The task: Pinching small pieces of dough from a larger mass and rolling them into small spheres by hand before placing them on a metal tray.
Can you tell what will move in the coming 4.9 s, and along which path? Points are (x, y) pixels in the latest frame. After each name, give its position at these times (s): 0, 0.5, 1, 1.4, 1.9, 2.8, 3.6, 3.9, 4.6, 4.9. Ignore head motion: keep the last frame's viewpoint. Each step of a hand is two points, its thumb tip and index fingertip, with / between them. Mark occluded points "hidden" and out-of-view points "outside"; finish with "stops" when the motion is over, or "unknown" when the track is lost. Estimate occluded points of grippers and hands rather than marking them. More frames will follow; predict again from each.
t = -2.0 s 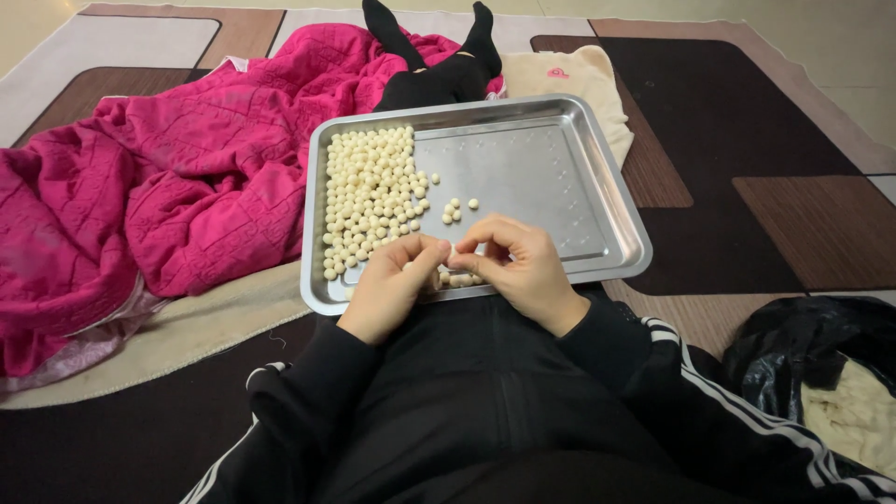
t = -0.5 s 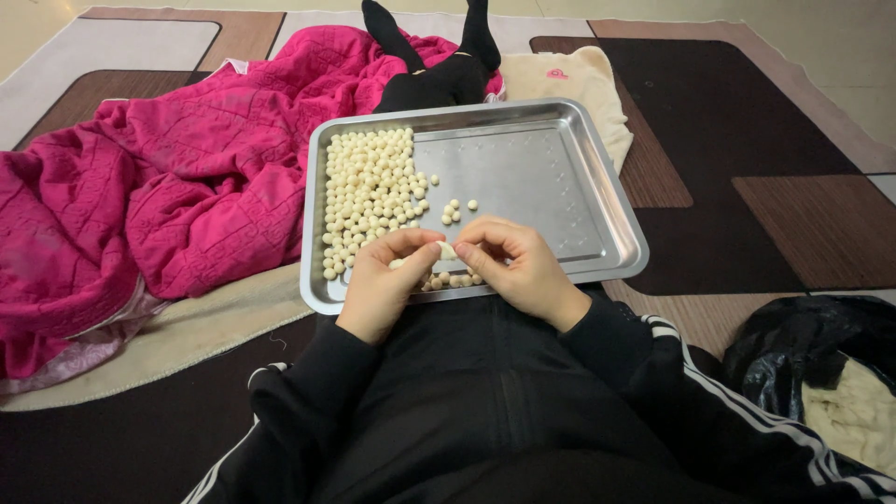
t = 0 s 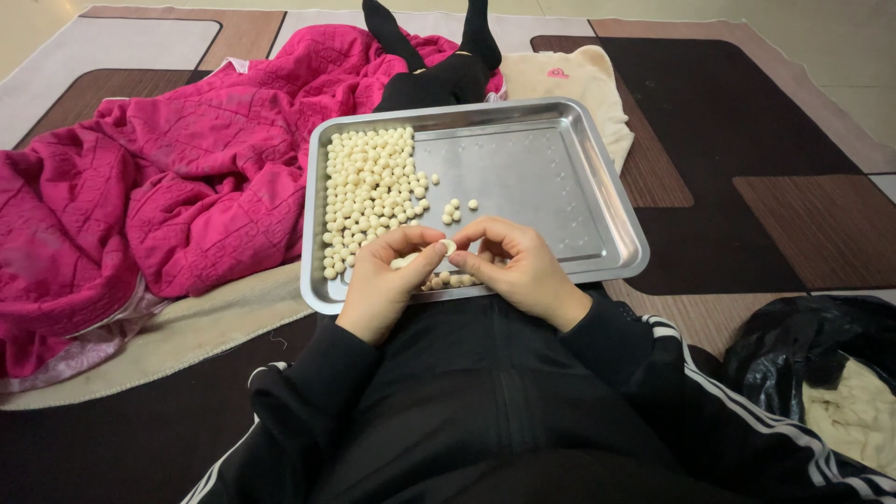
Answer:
right hand: (457, 258)/(453, 248) (461, 252)/(458, 241) (470, 257)/(451, 220) (461, 249)/(456, 242) (455, 253)/(458, 242) (459, 250)/(454, 241) (456, 254)/(458, 248) (465, 250)/(454, 249) (463, 239)/(451, 232) (465, 240)/(448, 227)

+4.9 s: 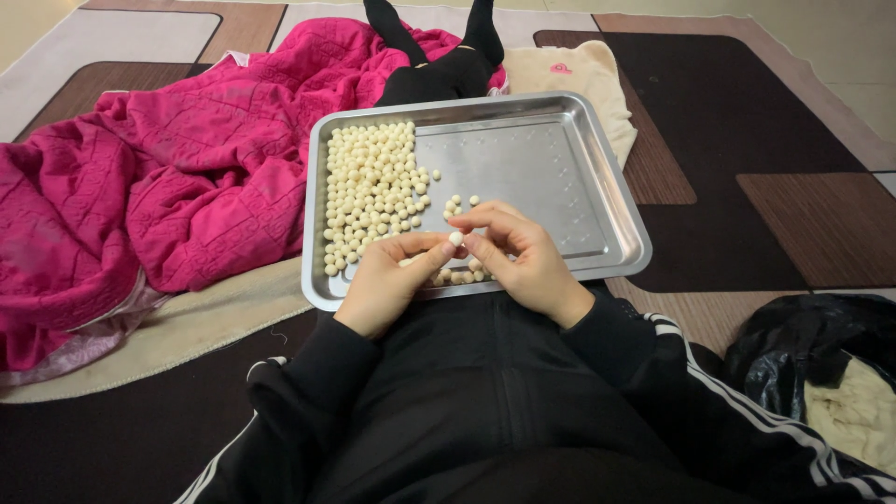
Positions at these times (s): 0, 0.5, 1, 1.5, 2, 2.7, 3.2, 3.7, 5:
larger piece of dough: (407, 262) (409, 262) (406, 263) (423, 250) (434, 259) (453, 243) (439, 248) (437, 249) hidden
left hand: (452, 246)/(456, 237) (448, 253)/(453, 243) (444, 244)/(453, 252) (413, 238)/(419, 219) (424, 245)/(430, 200) (447, 253)/(450, 230) (451, 252)/(449, 220) (454, 247)/(458, 241) (441, 237)/(449, 249)
right hand: (468, 236)/(451, 222) (455, 251)/(447, 229) (456, 247)/(452, 232) (474, 245)/(451, 230) (444, 280)/(436, 232) (461, 256)/(468, 247) (456, 253)/(441, 236) (461, 243)/(456, 234) (454, 250)/(459, 237)

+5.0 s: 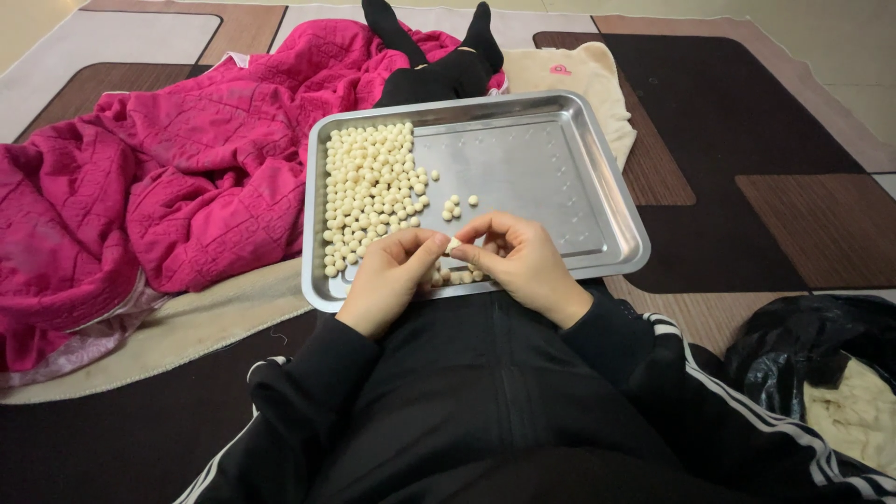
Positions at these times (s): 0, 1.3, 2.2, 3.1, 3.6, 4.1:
larger piece of dough: hidden hidden hidden (449, 285) (448, 263) (442, 260)
left hand: (441, 238)/(449, 249) (448, 242)/(453, 258) (443, 245)/(451, 266) (480, 274)/(482, 293) (487, 261)/(488, 261) (474, 259)/(476, 234)
right hand: (454, 251)/(459, 238) (465, 253)/(458, 230) (563, 188)/(551, 160) (751, 74)/(746, 61) unknown

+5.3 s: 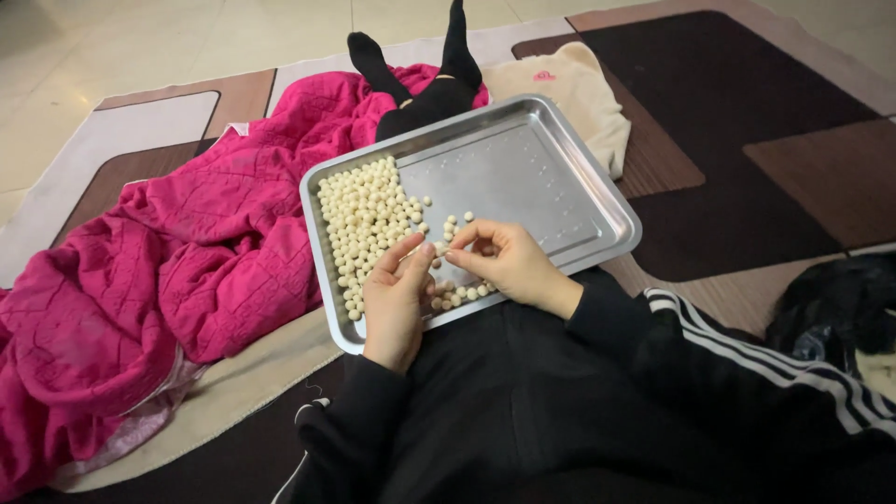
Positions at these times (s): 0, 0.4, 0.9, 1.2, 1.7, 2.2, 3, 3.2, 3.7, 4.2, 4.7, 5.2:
left hand: (428, 249)/(420, 237) (426, 247)/(421, 238) (436, 251)/(435, 247) (441, 254)/(434, 243) (431, 255)/(421, 238) (446, 262)/(433, 243) (434, 254)/(458, 265) (445, 256)/(462, 262) (442, 256)/(454, 255) (440, 258)/(454, 249) (442, 255)/(450, 254) (443, 254)/(446, 252)

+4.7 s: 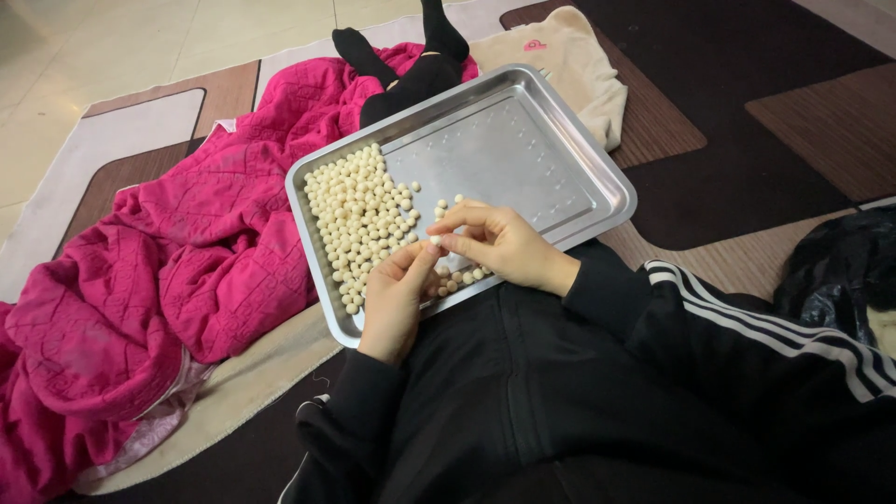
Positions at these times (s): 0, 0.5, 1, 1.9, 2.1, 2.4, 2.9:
right hand: (446, 240)/(432, 229) (446, 237)/(432, 226) (439, 259)/(429, 230) (440, 256)/(433, 239) (442, 248)/(438, 235) (452, 240)/(442, 236) (444, 240)/(442, 226)

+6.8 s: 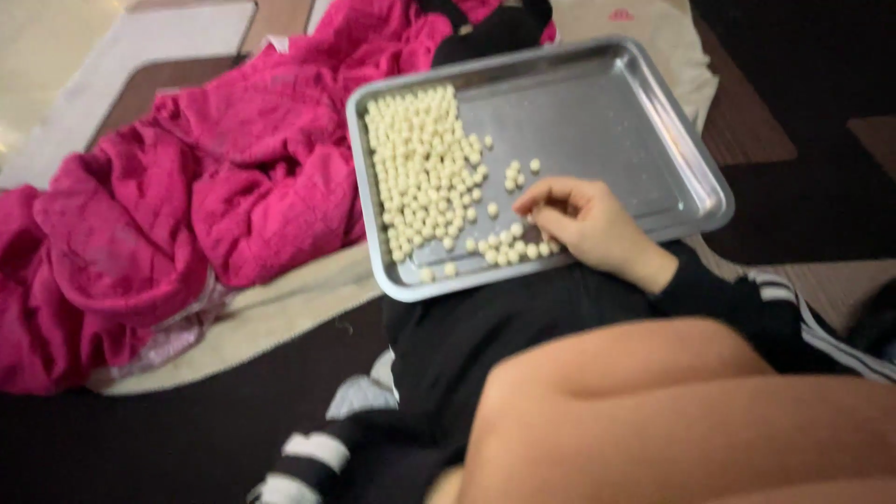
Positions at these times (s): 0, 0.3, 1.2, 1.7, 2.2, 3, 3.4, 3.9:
larger piece of dough: hidden (646, 269) (508, 207) (508, 205) (500, 209) hidden hidden hidden
right hand: (534, 217)/(518, 212) (549, 196)/(537, 188) (518, 215)/(514, 192) (527, 188)/(527, 183) (530, 182)/(530, 183) (536, 183)/(527, 174) (532, 205)/(524, 165) (524, 206)/(518, 189)

